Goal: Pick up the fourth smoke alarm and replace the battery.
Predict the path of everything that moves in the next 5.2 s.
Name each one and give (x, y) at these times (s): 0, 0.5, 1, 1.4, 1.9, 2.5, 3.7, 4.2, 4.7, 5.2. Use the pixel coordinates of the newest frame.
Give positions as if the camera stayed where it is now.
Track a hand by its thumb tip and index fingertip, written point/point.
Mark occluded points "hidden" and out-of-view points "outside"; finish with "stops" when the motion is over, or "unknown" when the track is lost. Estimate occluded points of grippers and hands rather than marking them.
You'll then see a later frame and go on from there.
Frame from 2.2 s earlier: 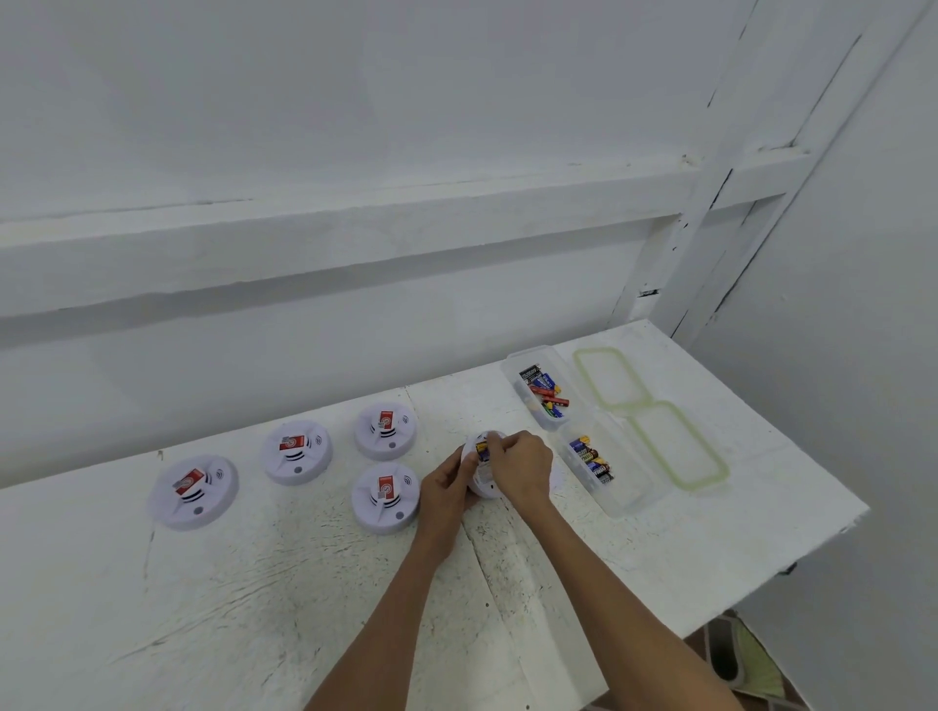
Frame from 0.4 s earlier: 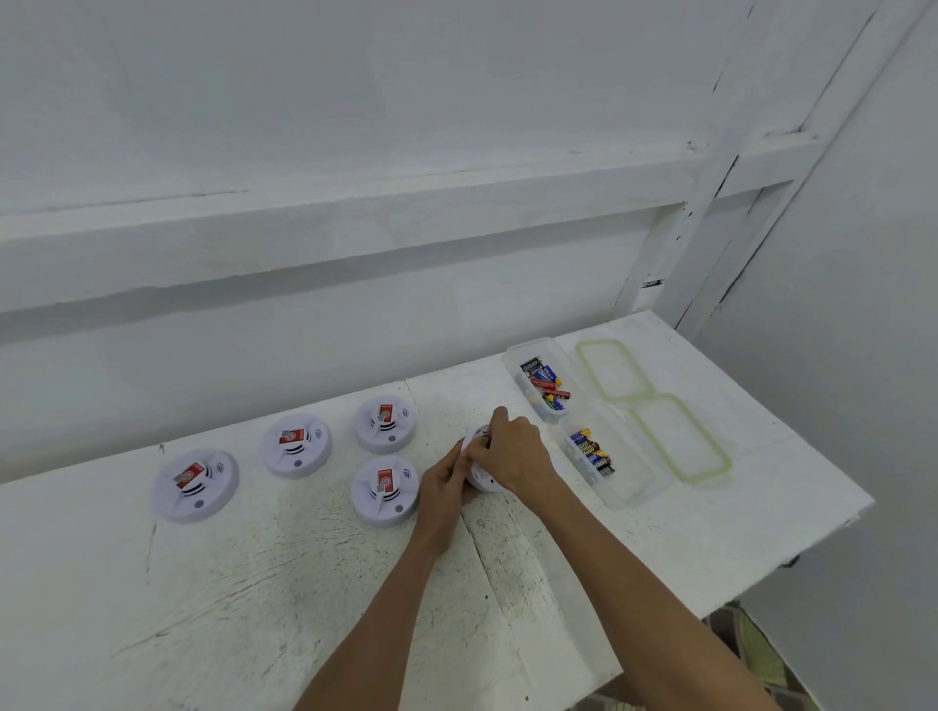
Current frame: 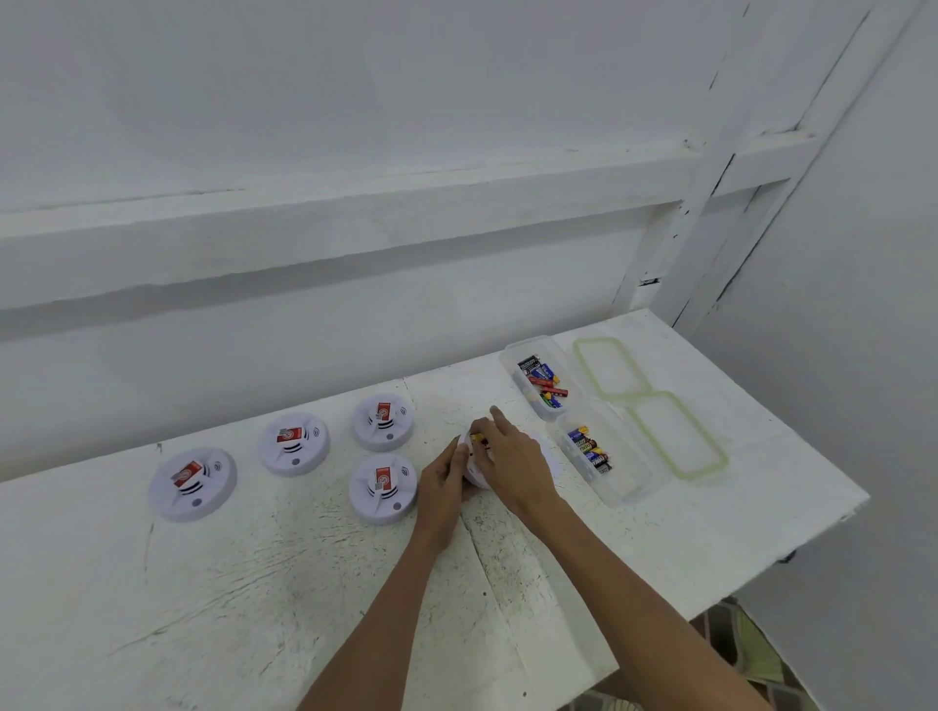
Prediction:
white round smoke alarm: (478, 462) (487, 452) (514, 462) stops
blue and yellow AA battery: (479, 440) hidden hidden hidden hidden (610, 472) stops
blue and yellow AA battery: hidden (515, 457) (515, 457) (515, 457) (515, 457) (516, 457) (512, 453) (634, 426) (618, 483) (613, 482)
left hand: (461, 445)/(476, 433) (459, 447)/(474, 441) (485, 453)/(501, 450) stops
right hand: (476, 441)/(478, 434) (528, 418)/(522, 407) (644, 466)/(645, 445) (615, 480)/(627, 480) (620, 487)/(625, 476) (528, 439)/(521, 443) (523, 432)/(523, 448) (623, 415)/(620, 410) (632, 478)/(636, 480) (621, 493)/(631, 484)

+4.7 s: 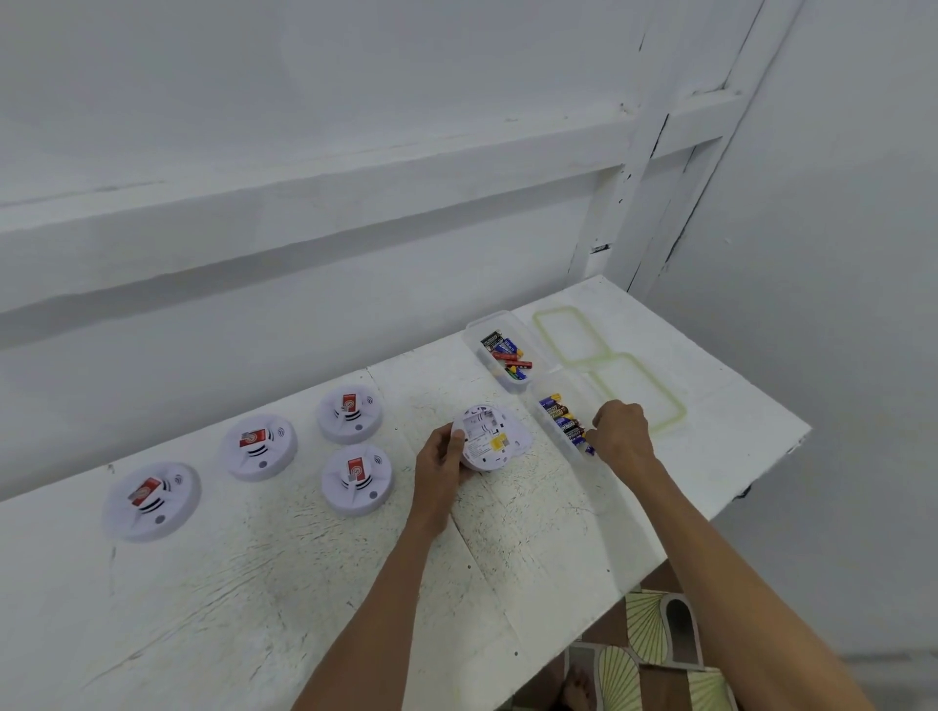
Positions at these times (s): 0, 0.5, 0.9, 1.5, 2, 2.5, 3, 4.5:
white round smoke alarm: (484, 437) (485, 437) (482, 435) (467, 415) stops
blue and yellow AA battery: hidden hidden hidden hidden (510, 368) (514, 359) (476, 349) (455, 406)
left hand: (459, 432)/(468, 427) (458, 432)/(467, 426) (456, 432)/(466, 426) (437, 414)/(452, 407) (438, 410)/(439, 388) (435, 417)/(437, 393) stops
right hand: (599, 438)/(602, 439) (590, 454)/(598, 444) (599, 437)/(593, 429) (539, 370)/(528, 369) (528, 367)/(517, 357) (511, 372)/(508, 368) (475, 346)/(480, 342) (499, 356)/(493, 355)

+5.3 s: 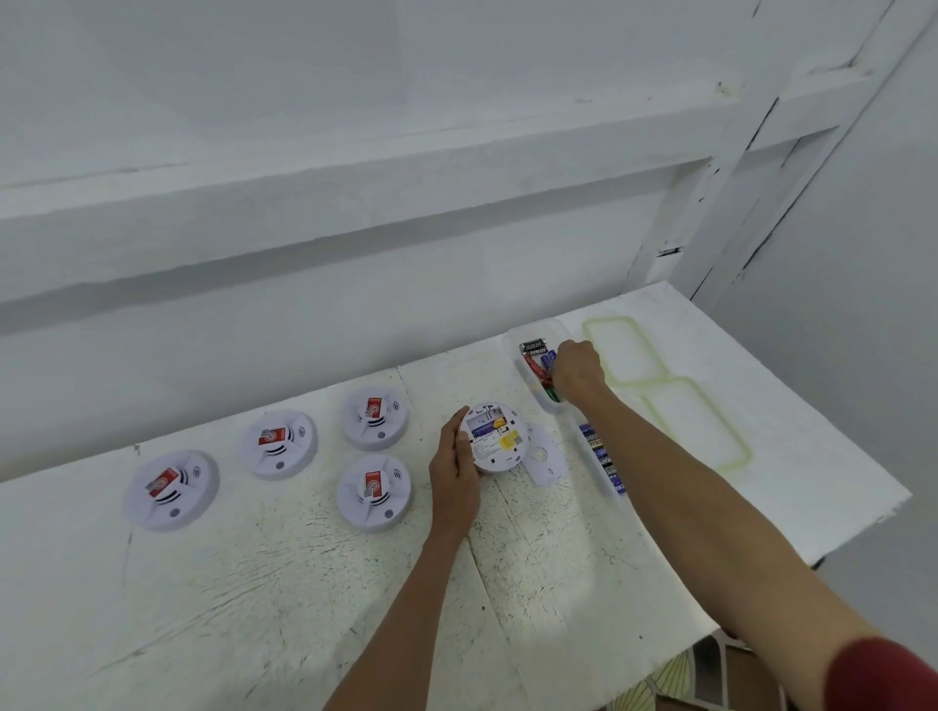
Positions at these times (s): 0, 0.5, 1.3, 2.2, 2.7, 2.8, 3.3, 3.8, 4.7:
white mounting plate: (542, 456) (542, 456) hidden hidden hidden hidden (527, 453) (522, 434) (485, 427)
blue and yellow AA battery: (550, 361) (527, 379) (481, 416) (488, 417) (477, 419) (477, 419) (477, 419) (477, 419) hidden
right hand: (564, 374)/(568, 367) (557, 346)/(554, 354) (470, 409)/(478, 408) (468, 416)/(487, 410) (531, 426)/(527, 416) (528, 443)/(531, 428) (506, 456)/(536, 454) (510, 433)/(533, 432) (475, 442)/(492, 414)

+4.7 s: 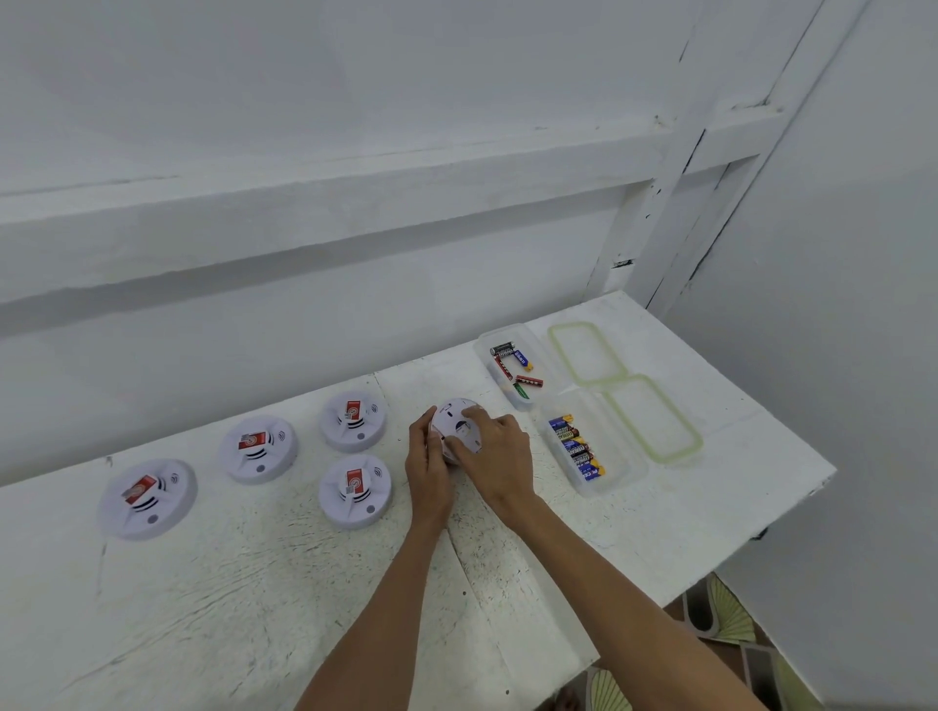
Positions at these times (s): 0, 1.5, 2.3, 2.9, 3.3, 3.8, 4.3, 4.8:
white round smoke alarm: (457, 431) (461, 436) (476, 426) (490, 428) stops
left hand: (432, 429)/(436, 409) (439, 425)/(436, 422) (445, 447)/(447, 416) (479, 448)/(460, 415) (487, 455)/(464, 414) (482, 453)/(461, 411) (477, 457)/(458, 414) (474, 440)/(465, 411)
right hand: (452, 436)/(467, 411) (460, 464)/(490, 433) (495, 444)/(500, 430) (516, 438)/(506, 439) (515, 430)/(508, 458) (511, 426)/(502, 450) (510, 426)/(501, 451) (509, 425)/(497, 442)

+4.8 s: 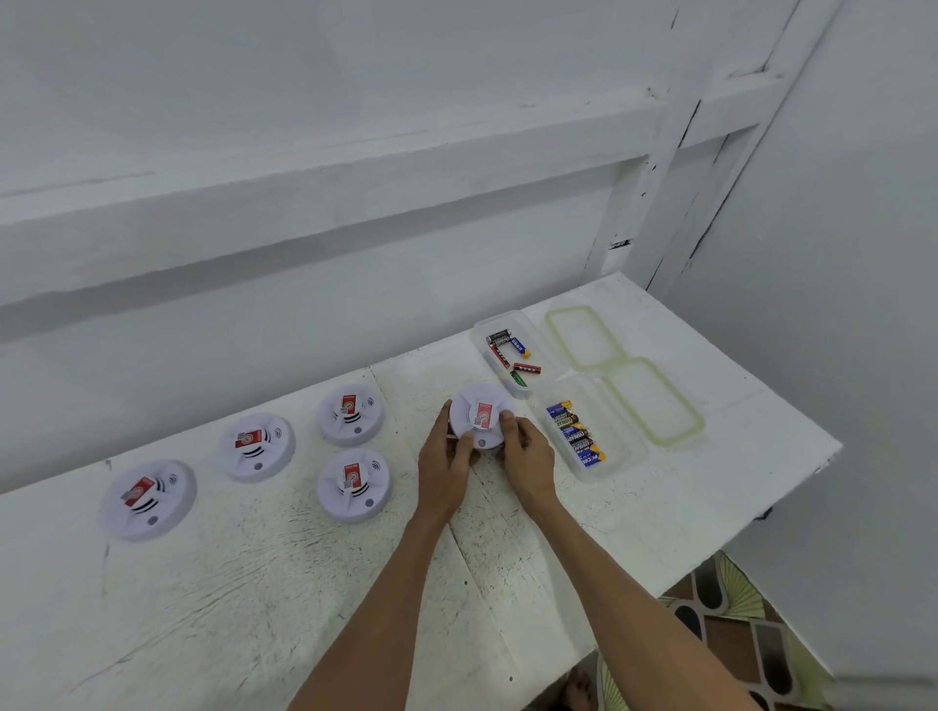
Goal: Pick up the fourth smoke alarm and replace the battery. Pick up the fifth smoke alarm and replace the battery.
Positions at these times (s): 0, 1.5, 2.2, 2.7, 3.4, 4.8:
white round smoke alarm: (482, 415) (482, 416) (482, 416) (482, 416) (482, 418) (222, 531)
left hand: (471, 430)/(461, 400) (453, 425)/(453, 399) (452, 426)/(450, 401) (452, 424)/(450, 399) (454, 425)/(458, 399) (248, 573)/(191, 534)
right hand: (506, 413)/(495, 431) (507, 414)/(497, 437) (507, 414)/(498, 440) (507, 414)/(497, 437) (508, 415)/(498, 438) (231, 567)/(257, 512)

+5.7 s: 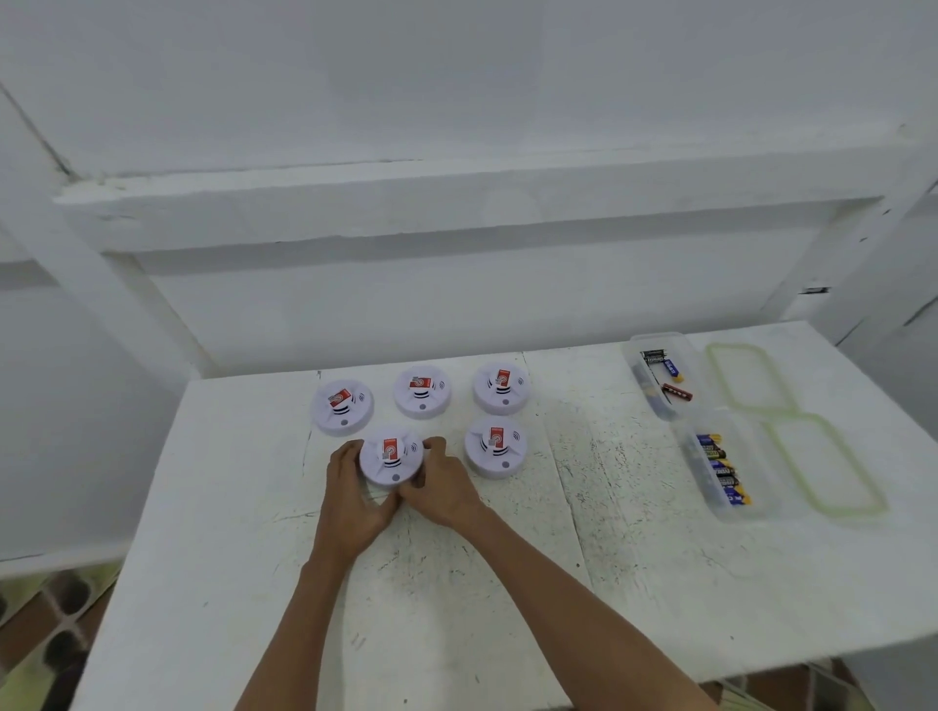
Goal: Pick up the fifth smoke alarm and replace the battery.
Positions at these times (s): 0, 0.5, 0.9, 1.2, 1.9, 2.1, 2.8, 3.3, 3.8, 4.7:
white round smoke alarm: (495, 446) (488, 440) (494, 443) (499, 443) (589, 433) (600, 438) (602, 438) (603, 441) (587, 425) (594, 431)
white mounting plate: hidden hidden hidden hidden (599, 428) (611, 431) (620, 428) (625, 431) (648, 451) (674, 478)
left hand: (404, 490)/(376, 449) (442, 468)/(415, 424) (500, 475)/(488, 427) (505, 467)/(496, 424) (569, 441)/(573, 403) (593, 438)/(595, 416) (594, 428)/(598, 410) (595, 432)/(598, 416) (571, 426)/(566, 403) (580, 434)/(576, 404)
right hand: (401, 480)/(424, 452) (469, 442)/(474, 419) (494, 479)/(515, 422) (501, 472)/(523, 422) (628, 426)/(614, 432) (643, 428)/(638, 438) (599, 438)/(634, 422) (605, 441)/(641, 436) (636, 466)/(663, 460) (621, 422)/(619, 418)

